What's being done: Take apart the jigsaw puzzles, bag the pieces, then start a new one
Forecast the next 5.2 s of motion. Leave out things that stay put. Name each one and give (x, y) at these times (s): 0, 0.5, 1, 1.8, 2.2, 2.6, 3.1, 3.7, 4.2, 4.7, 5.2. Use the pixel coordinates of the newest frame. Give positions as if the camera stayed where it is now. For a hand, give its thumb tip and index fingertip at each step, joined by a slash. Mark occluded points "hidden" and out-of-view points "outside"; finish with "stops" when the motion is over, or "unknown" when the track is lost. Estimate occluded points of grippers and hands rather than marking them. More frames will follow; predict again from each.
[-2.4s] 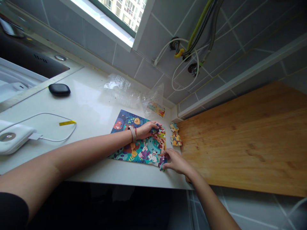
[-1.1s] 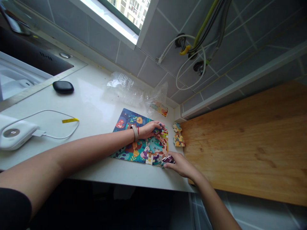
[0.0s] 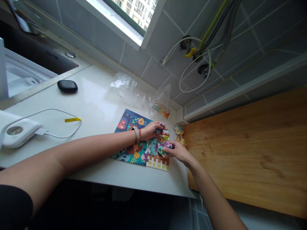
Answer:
stack of purple and teal puzzle pieces: (166, 147) (163, 148) (163, 141) (163, 134) (159, 128) (159, 128) (161, 125) (161, 127) (158, 131) (158, 138) (159, 136)
small bunch of dark puzzle pieces: (159, 130) (159, 130) (159, 131) (154, 113) (151, 113) stops
left hand: (163, 129)/(164, 126) (163, 129)/(164, 126) (163, 129)/(164, 126) (158, 111)/(158, 108) (153, 111)/(154, 108) stops
right hand: (161, 148)/(163, 148) (157, 155)/(159, 146) (158, 148)/(164, 143) (157, 139)/(161, 135) (153, 134)/(157, 127) (153, 134)/(157, 127) (156, 129)/(161, 124) (158, 131)/(158, 127) (154, 138)/(158, 128) (154, 145)/(157, 140) (154, 144)/(158, 137)

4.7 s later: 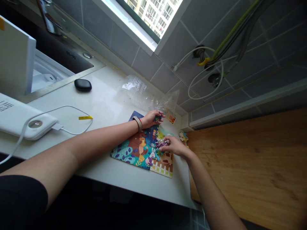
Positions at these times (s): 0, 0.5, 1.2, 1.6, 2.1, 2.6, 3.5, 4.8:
stack of purple and teal puzzle pieces: (163, 143) (165, 141) (168, 143) (173, 137) (177, 123) (176, 124) (174, 131) (172, 130)
small bunch of dark puzzle pieces: (158, 118) (158, 118) (158, 118) (158, 118) (163, 124) (162, 125) (164, 125) hidden
left hand: (162, 116)/(162, 113) (161, 116)/(162, 113) (161, 116)/(162, 113) (162, 116)/(162, 113) (171, 115)/(170, 124) (171, 122)/(171, 126) (172, 131)/(169, 129) (171, 123)/(169, 124)
right hand: (159, 150)/(162, 144) (160, 148)/(163, 141) (162, 148)/(163, 142) (170, 140)/(171, 135) (175, 123)/(179, 121) (175, 123)/(179, 123) (179, 130)/(177, 128) (173, 131)/(174, 127)

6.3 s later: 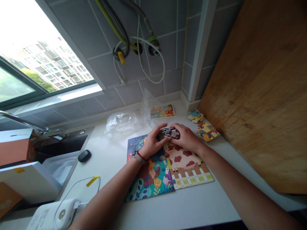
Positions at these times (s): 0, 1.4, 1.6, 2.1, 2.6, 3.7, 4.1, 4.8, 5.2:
stack of purple and teal puzzle pieces: (169, 133) (169, 137) (169, 137) (169, 137) (169, 136) (171, 136) (173, 134) (171, 128) (160, 120)
clear printed plastic bag: (152, 106) (152, 106) (152, 106) (152, 106) (152, 106) (152, 106) (152, 106) (169, 101) (164, 102)
left hand: (170, 138)/(167, 125) (173, 143)/(171, 131) (173, 143)/(173, 131) (174, 144)/(174, 131) (173, 142)/(167, 131) (170, 138)/(167, 132) (162, 132)/(160, 127) (163, 132)/(155, 116) (161, 135)/(153, 117)
right hand: (168, 138)/(168, 130) (175, 128)/(169, 126) (174, 130)/(168, 127) (173, 127)/(170, 127) (174, 127)/(172, 126) (170, 143)/(167, 129) (171, 140)/(171, 128) (171, 134)/(172, 119) (159, 127)/(160, 115)

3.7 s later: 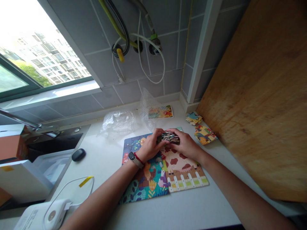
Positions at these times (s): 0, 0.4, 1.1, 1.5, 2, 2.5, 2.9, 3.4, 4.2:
stack of purple and teal puzzle pieces: (169, 137) (171, 136) (169, 129) (159, 122) (159, 120) hidden hidden hidden hidden
clear printed plastic bag: (150, 107) (150, 107) (166, 102) (160, 103) (159, 103) (159, 103) (159, 109) (160, 111) (160, 111)
left hand: (167, 140)/(165, 133) (159, 133)/(158, 128) (160, 133)/(153, 117) (158, 136)/(151, 118) (158, 138)/(152, 117) (166, 143)/(171, 131) (167, 142)/(169, 141) (166, 141)/(168, 142) (129, 138)/(131, 133)
right hand: (168, 144)/(165, 131) (169, 142)/(169, 130) (169, 136)/(170, 121) (156, 129)/(159, 116) (155, 120)/(159, 113) (156, 110)/(150, 103) (160, 120)/(156, 114) (166, 126)/(165, 121) (161, 140)/(159, 135)

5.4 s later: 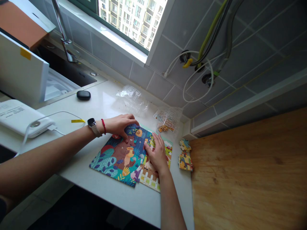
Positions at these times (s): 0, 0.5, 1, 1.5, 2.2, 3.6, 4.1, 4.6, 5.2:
stack of dark blue puzzle pieces: hidden hidden (150, 136) (152, 137) (149, 145) (150, 149) (145, 153) (145, 154) (149, 152)
left hand: (130, 140)/(139, 126) (133, 139)/(141, 127) (132, 140)/(140, 127) (134, 141)/(140, 128) (140, 158)/(149, 145) (139, 162)/(152, 137) (138, 163)/(152, 138) (137, 163)/(153, 134) (134, 162)/(150, 136)
right hand: (146, 143)/(151, 133) (146, 142)/(150, 132) (149, 138)/(151, 131) (156, 135)/(156, 133) (144, 149)/(148, 139) (147, 149)/(148, 146) (142, 158)/(145, 150) (143, 159)/(145, 153) (145, 154)/(147, 149)

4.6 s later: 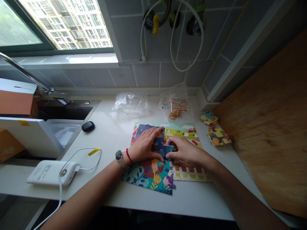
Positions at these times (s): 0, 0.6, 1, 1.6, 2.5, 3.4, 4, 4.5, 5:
blue forest jigsaw puzzle: (149, 162) (149, 159) (146, 154) stops
stack of dark blue puzzle pieces: (168, 151) (170, 147) (169, 155) (169, 159) (168, 169) (169, 171) (158, 170) (168, 134) (165, 136)
left hand: (165, 163)/(165, 127) (161, 164)/(164, 130) (161, 159)/(163, 130) (161, 154)/(161, 133) (159, 148)/(159, 131) (159, 149)/(159, 131) (158, 144)/(159, 131) (149, 134)/(144, 114) (150, 135)/(149, 120)
right hand: (168, 156)/(168, 150) (166, 152)/(167, 146) (166, 161)/(165, 154) (166, 163)/(165, 154) (167, 178)/(161, 164) (168, 175)/(164, 166) (155, 174)/(152, 166) (163, 134)/(164, 130) (159, 138)/(162, 135)

